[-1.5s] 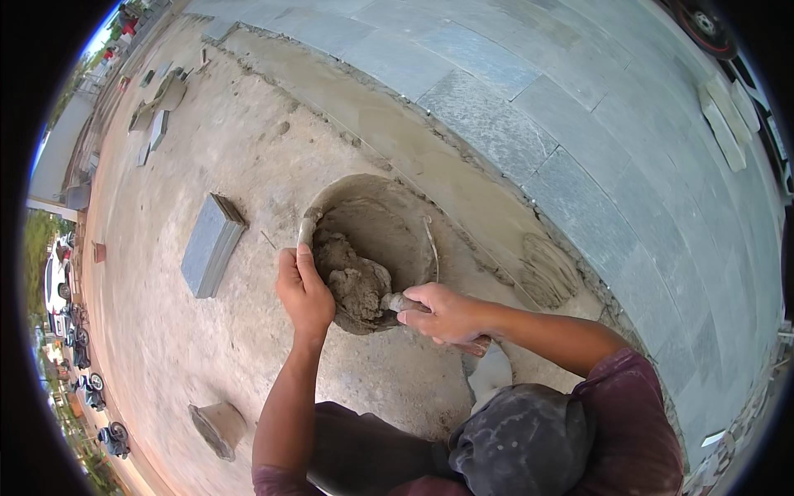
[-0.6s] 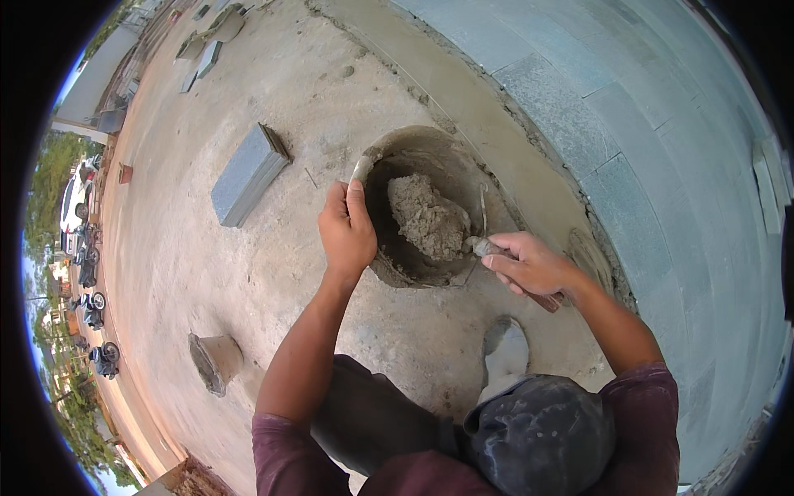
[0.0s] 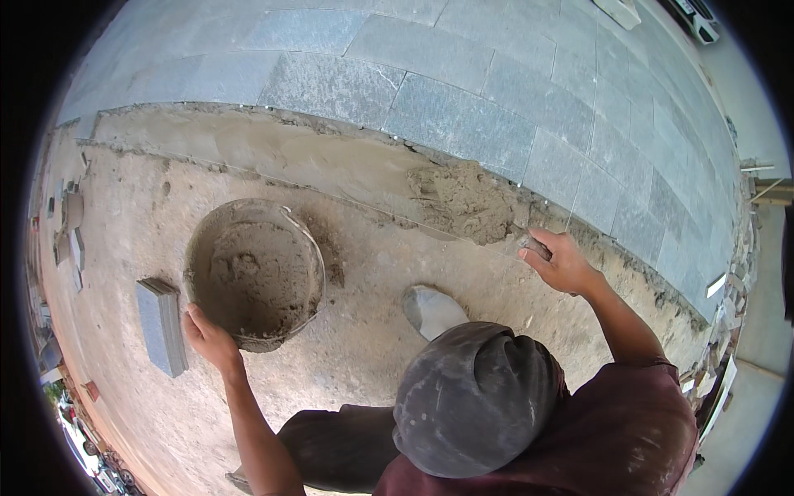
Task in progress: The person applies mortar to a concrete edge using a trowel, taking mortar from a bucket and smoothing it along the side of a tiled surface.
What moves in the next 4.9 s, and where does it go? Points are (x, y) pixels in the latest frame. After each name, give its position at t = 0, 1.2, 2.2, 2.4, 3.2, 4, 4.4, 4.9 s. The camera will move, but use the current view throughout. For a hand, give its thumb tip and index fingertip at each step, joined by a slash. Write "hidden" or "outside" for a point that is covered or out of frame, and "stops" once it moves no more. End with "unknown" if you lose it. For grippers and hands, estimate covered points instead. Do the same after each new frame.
mortar-coated bucket with wire handle: (254, 273) (266, 262) (265, 259) (261, 272) (261, 266) stops
steel masonry trowel: (495, 219) (504, 218) (513, 217) (508, 221) (502, 225) (501, 231) (501, 216) (498, 197)
left hand: (190, 305)/(205, 305) (210, 286)/(224, 305) (205, 274)/(218, 293) (211, 288)/(223, 306) (197, 288)/(213, 306) stops
right hand: (523, 256)/(526, 243) (532, 254)/(535, 233) (536, 246)/(538, 225) (531, 252)/(530, 230) (527, 265)/(529, 244) (529, 275)/(529, 254) (532, 263)/(532, 241) (521, 235)/(522, 212)

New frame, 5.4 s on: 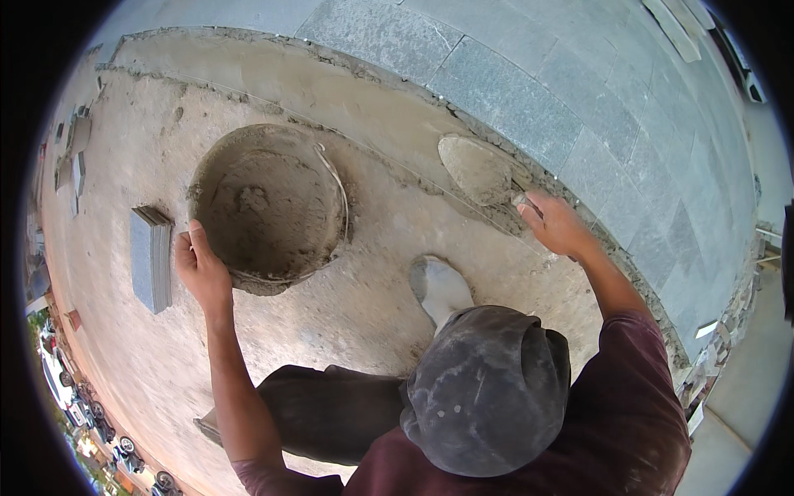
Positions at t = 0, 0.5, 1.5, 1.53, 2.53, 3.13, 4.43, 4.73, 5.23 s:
steel masonry trowel: (491, 180) (514, 190) (477, 175) (479, 179) (502, 203) (510, 189) (521, 201) (501, 199) (469, 175)
right hand: (522, 209)/(534, 212) (544, 220)/(554, 222) (513, 193)/(524, 193) (517, 198)/(528, 196) (536, 224)/(547, 220) (543, 222)/(554, 225) (554, 230)/(561, 224) (537, 219)/(546, 214) (511, 197)/(520, 190)

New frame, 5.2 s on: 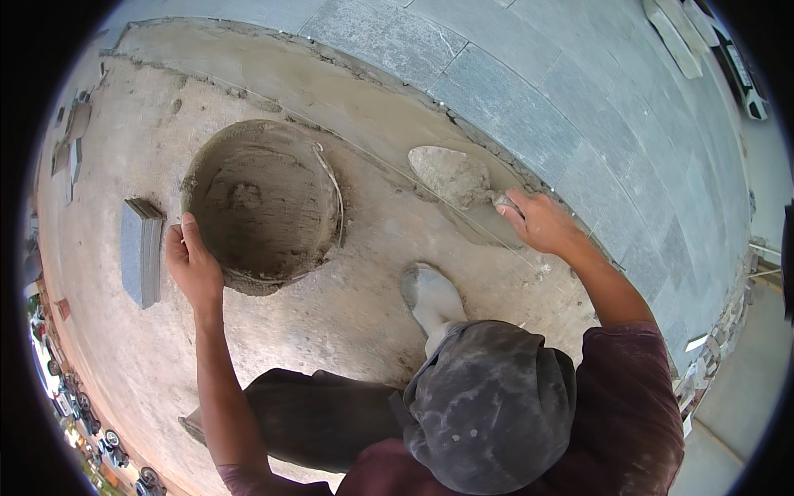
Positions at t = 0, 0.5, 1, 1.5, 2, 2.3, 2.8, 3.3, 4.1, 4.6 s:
mortar-coated bucket with wire handle: (262, 206) (258, 210) (265, 206) (271, 204) (253, 214) (261, 213) (282, 205) (389, 278) (418, 287) (427, 286)
steel masonry trowel: (466, 184) (516, 196) (492, 178) (470, 181) (547, 226) (515, 222) (604, 279) (552, 353) (423, 303) (415, 322)
left hand: (184, 214)/(196, 240) (183, 220)/(195, 246) (191, 218)/(201, 247) (194, 208)/(201, 240) (176, 226)/(189, 250) (190, 230)/(201, 246) (229, 226)/(225, 226) (337, 259)/(330, 260) (385, 265)/(379, 275) (388, 259)/(383, 275)
right hand: (507, 208)/(517, 202) (538, 225)/(549, 224) (509, 209)/(522, 212) (510, 212)/(520, 209) (578, 251)/(585, 247) (547, 248)/(556, 245) (603, 329)/(610, 335) (542, 399)/(558, 392) (457, 325)/(466, 324) (447, 347)/(455, 348)

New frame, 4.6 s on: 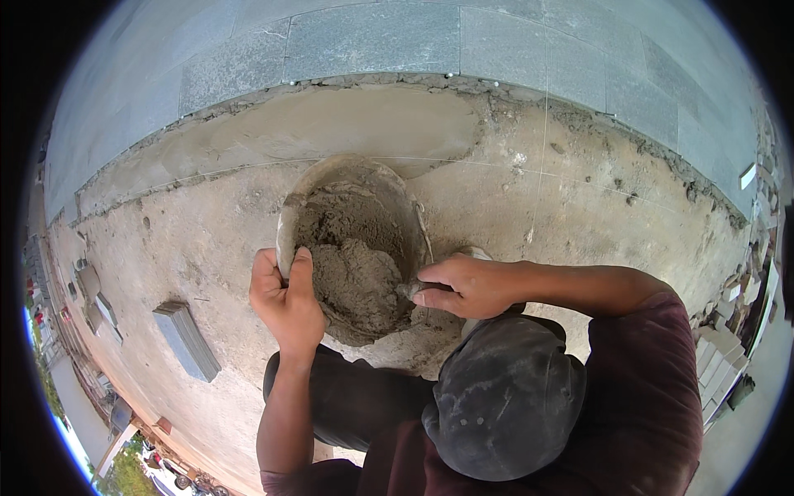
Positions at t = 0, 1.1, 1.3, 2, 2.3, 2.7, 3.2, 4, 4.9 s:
mortar-coated bucket with wire handle: (354, 248) (338, 249) (337, 251) (333, 249) (332, 248) (334, 248) (339, 246) stops
steel masonry trowel: (378, 285) (531, 138) (529, 126) (534, 133) (374, 178) (387, 229) (378, 272) (542, 133) (532, 137)
left hand: (299, 245)/(302, 261) (257, 256)/(266, 288) (258, 256)/(266, 288) (264, 247)/(271, 282) (275, 234)/(279, 272) (285, 232)/(290, 266) (280, 234)/(286, 270) (253, 243)/(262, 277) (250, 242)/(260, 279)
right hand: (420, 297)/(442, 293) (557, 172)/(567, 157) (557, 168)/(568, 153) (544, 175)/(552, 152) (446, 184)/(420, 161) (446, 220)/(432, 198) (416, 286)/(437, 277) (558, 177)/(564, 160) (561, 189)/(564, 167)

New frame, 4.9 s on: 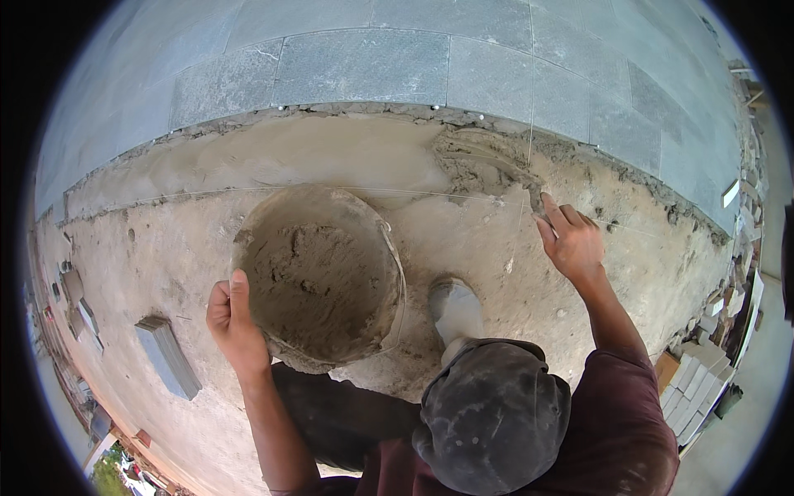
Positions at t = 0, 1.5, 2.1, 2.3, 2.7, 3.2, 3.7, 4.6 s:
steel masonry trowel: (511, 170) (511, 171) (512, 164) (515, 165) (544, 141) (551, 180) (491, 162) (487, 158)
right hand: (539, 221)/(542, 198) (540, 217)/(544, 195) (537, 196)/(538, 174) (539, 200)/(541, 177) (576, 182)/(584, 169) (581, 201)/(593, 210) (531, 175)/(545, 174) (526, 167)/(542, 167)

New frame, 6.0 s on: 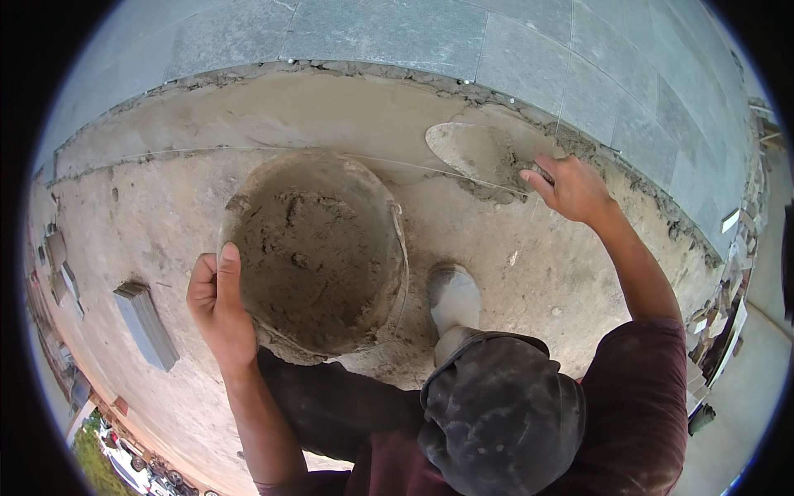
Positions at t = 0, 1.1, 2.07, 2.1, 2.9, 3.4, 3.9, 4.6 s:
steel masonry trowel: (489, 159) (532, 159) (517, 162) (517, 161) (529, 154) (550, 170) (515, 149) (599, 194)
right hand: (527, 174)/(543, 172) (570, 180)/(583, 180) (554, 178)/(569, 179) (556, 179)/(570, 179) (568, 173)/(584, 178) (584, 193)/(597, 196) (553, 167)/(563, 163) (626, 215)/(638, 222)

